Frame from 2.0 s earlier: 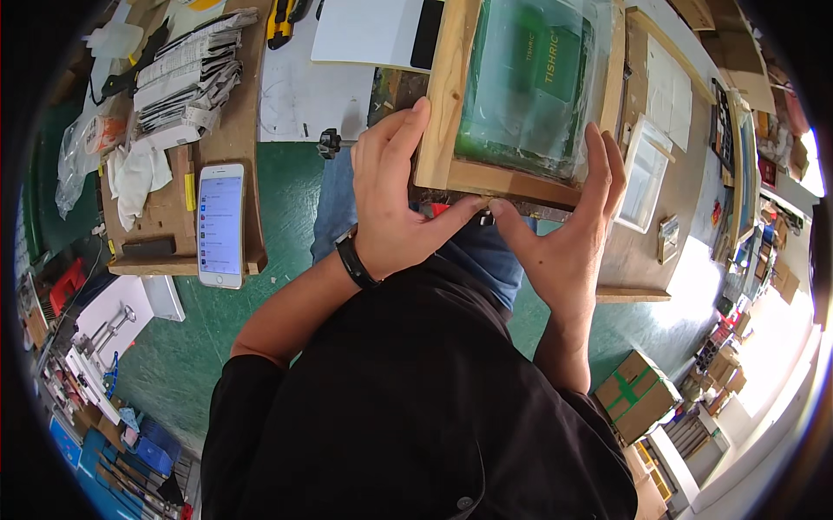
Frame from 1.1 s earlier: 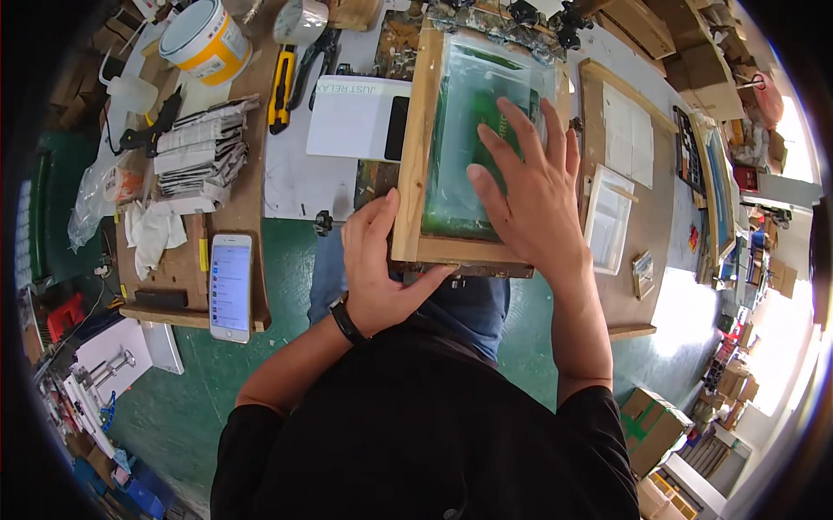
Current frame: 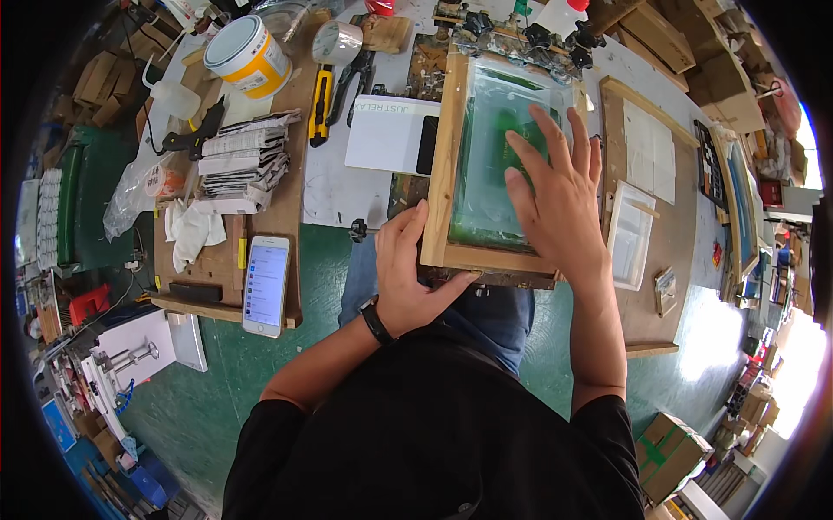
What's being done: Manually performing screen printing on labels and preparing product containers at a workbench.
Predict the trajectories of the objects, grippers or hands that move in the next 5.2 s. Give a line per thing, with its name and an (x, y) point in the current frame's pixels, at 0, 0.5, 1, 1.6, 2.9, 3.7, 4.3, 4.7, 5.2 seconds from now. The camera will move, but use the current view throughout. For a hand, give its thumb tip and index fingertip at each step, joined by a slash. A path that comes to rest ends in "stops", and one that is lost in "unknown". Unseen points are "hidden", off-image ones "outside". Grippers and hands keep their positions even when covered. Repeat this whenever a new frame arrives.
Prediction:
wooden-handled squeegee: (665, 291) (665, 291) (665, 291) (662, 287) (646, 217) (661, 237) (666, 243) (653, 252) (667, 252)
right hand: (517, 175)/(517, 148) (526, 198)/(523, 163) (594, 307)/(597, 303) (658, 303)/(681, 293) (659, 240)/(657, 219) (660, 258)/(663, 242) (665, 268)/(662, 252) (657, 277)/(650, 261) (658, 281)/(655, 262)

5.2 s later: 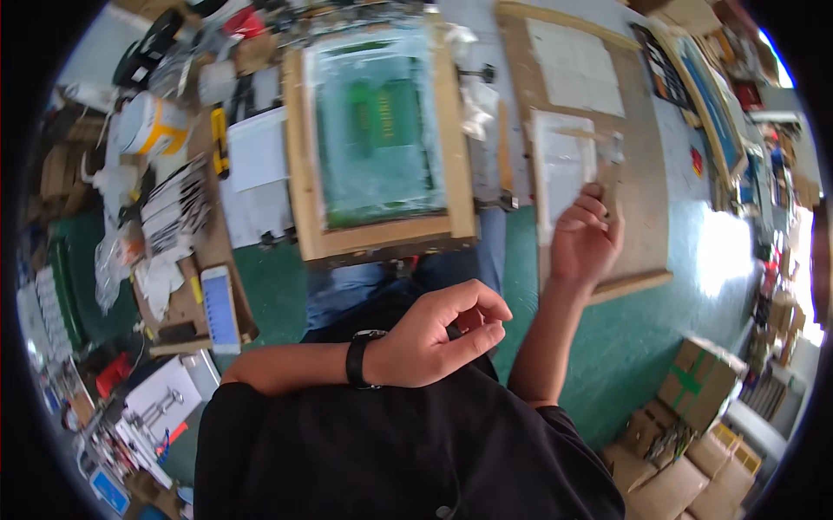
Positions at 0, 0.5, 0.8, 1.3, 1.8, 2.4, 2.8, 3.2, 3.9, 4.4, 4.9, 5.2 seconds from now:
wooden printing screen with green mesh: (377, 127) (377, 127) (380, 127) (380, 130) (380, 128) (381, 131) (380, 130) (381, 129) (377, 126) (350, 58) (338, 14) outside
wooden-handled squeegee: (610, 169) (324, 54) (306, 52) (310, 67) (324, 55) (332, 53) (343, 56) (341, 44) outside stops
small white rectangular frame: (565, 166) (565, 166) (565, 166) (565, 166) (565, 166) (565, 166) (565, 166) (565, 166) (565, 166) (557, 166) (542, 18) outside
left hand: (494, 332)/(500, 316) (315, 268)/(284, 230) (344, 282)/(306, 222) (344, 291)/(306, 223) (338, 287)/(303, 222) (335, 285)/(301, 222) (333, 283)/(300, 223) (332, 284)/(299, 225) (307, 305)/(250, 215) (222, 284)/(184, 165) (188, 246)/(153, 122) (218, 217)/(131, 98)
right hand: (613, 206)/(602, 184) (446, 52)/outside (392, 46)/(369, 20) (390, 58)/(373, 37) (389, 48)/(378, 28) (391, 44)/(376, 27) (397, 56)/(379, 38) (395, 38)/(377, 22) (580, 183)/(628, 157) (533, 213)/(597, 181) (528, 57)/(591, 26) outside

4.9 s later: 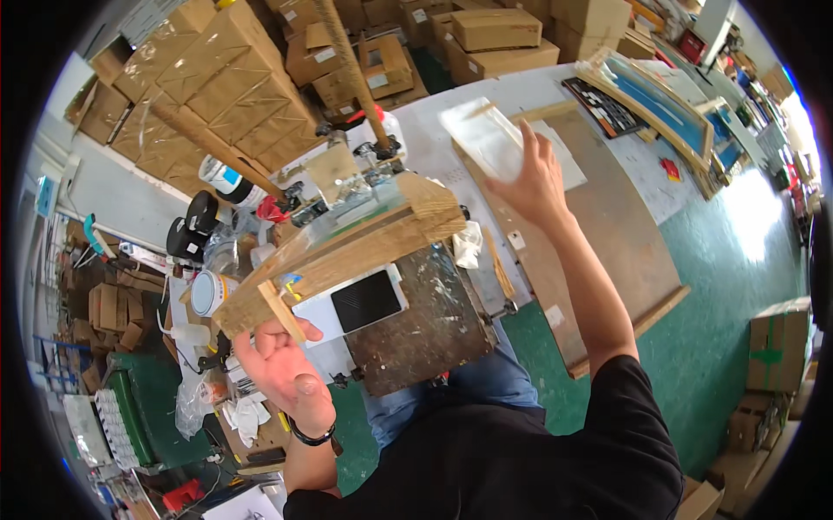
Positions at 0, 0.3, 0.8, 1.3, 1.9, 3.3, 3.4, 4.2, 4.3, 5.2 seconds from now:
wooden printing screen with green mesh: (345, 231) (340, 221) (348, 224) (330, 208) stops
small white rectangular frame: (487, 140) (421, 105) (440, 114) hidden hidden hidden hidden hidden hidden hidden
small brown bottle with label: hidden hidden (170, 284) (170, 284) (170, 284) (124, 268) (134, 288) (394, 357) (408, 354) (418, 361)
brown screw cap: hidden hidden hidden hidden hidden (151, 251) (168, 269) (418, 338) (431, 344) (463, 313)
left hand: (303, 384)/(251, 312) (319, 368)/(233, 298) (367, 361)/(261, 282) (352, 327)/(254, 240) (209, 292)/(192, 272) (114, 258)/(124, 247) (120, 273)/(132, 255) (411, 361)/(387, 332) (412, 359)/(399, 331) (444, 378)/(433, 347)
right hand: (490, 181)/(524, 125) (425, 127)/(448, 90) (442, 120)/(460, 95) (535, 140)/(536, 122) (541, 213)/(539, 202) (524, 243)/(517, 232) (519, 250)/(511, 239) (426, 353)/(426, 340) (433, 338)/(441, 339) (465, 322)/(459, 293)

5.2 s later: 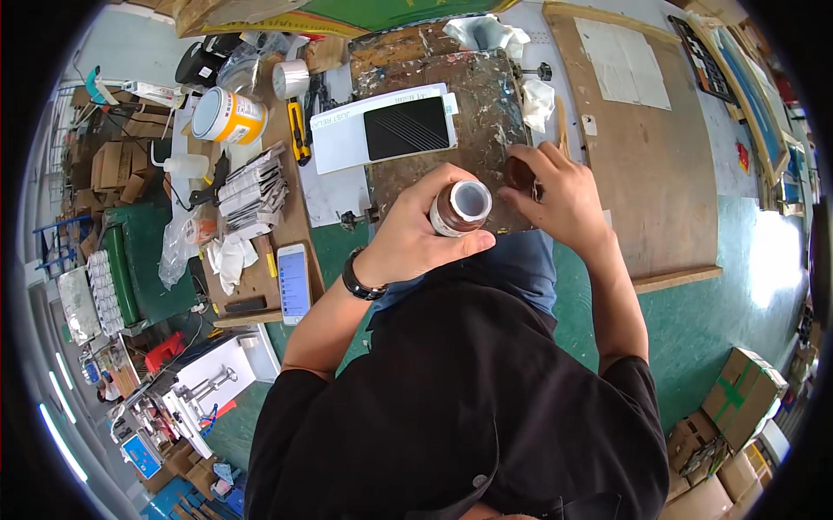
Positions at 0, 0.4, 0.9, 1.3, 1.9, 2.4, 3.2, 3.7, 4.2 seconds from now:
small brown bottle with label: (456, 211) (465, 205) (457, 204) (461, 204) (464, 224) (467, 240) (317, 197) (243, 215) (242, 214)
translucent plastic inner plug: (470, 200) (493, 195) (486, 200) (488, 201) (494, 222) (497, 241) (508, 119) (502, 119) (500, 122)
left hand: (480, 241)/(477, 199) (481, 233)/(475, 190) (450, 209)/(460, 187) (454, 210)/(463, 188) (454, 229)/(468, 207) (451, 241)/(466, 220) (353, 204)/(296, 170) (270, 214)/(208, 195) (280, 212)/(206, 193)
right hand: (514, 184)/(518, 150) (520, 203)/(517, 183) (502, 219)/(493, 210) (501, 218)/(500, 215) (506, 238)/(507, 236) (512, 255)/(508, 255) (529, 128)/(522, 130) (523, 124)/(517, 124) (520, 123)/(513, 125)

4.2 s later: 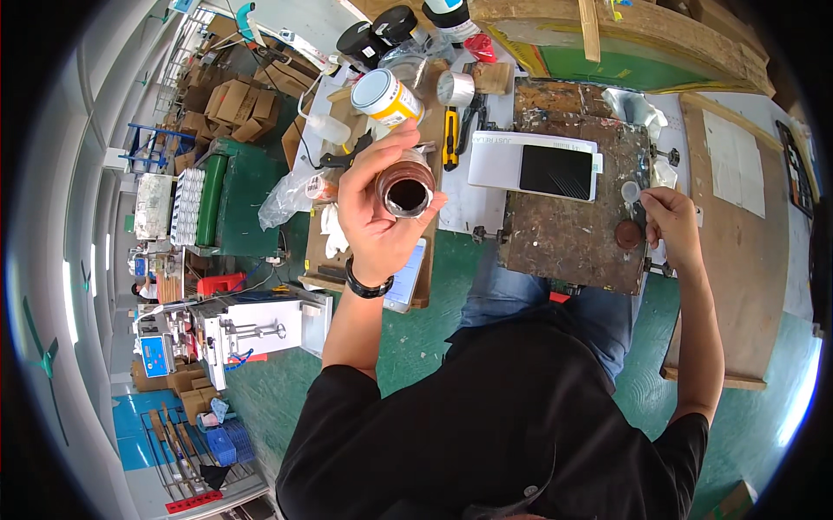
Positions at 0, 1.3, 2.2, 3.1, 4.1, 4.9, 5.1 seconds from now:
small brown bottle with label: (405, 188) (548, 225) (582, 303) (554, 288) (548, 279) (537, 293) (529, 301)
brown screw cap: (627, 234) (627, 234) (627, 234) (627, 234) (595, 275) (568, 296) (562, 294)
translucent plastic inner plug: (630, 192) (578, 221) (597, 312) (579, 287) hidden hidden hidden
left hand: (450, 200)/(401, 154) (554, 248)/(562, 199) (574, 313)/(597, 273) (563, 308)/(574, 264) (554, 298)/(555, 263) (551, 304)/(553, 307) (545, 285)/(547, 312)
right hand: (646, 199)/(640, 199) (600, 238)/(593, 233) (591, 314)/(563, 264) (628, 261)/(640, 217) (587, 296)/(576, 256) (577, 313)/(559, 278) (567, 309)/(560, 270)

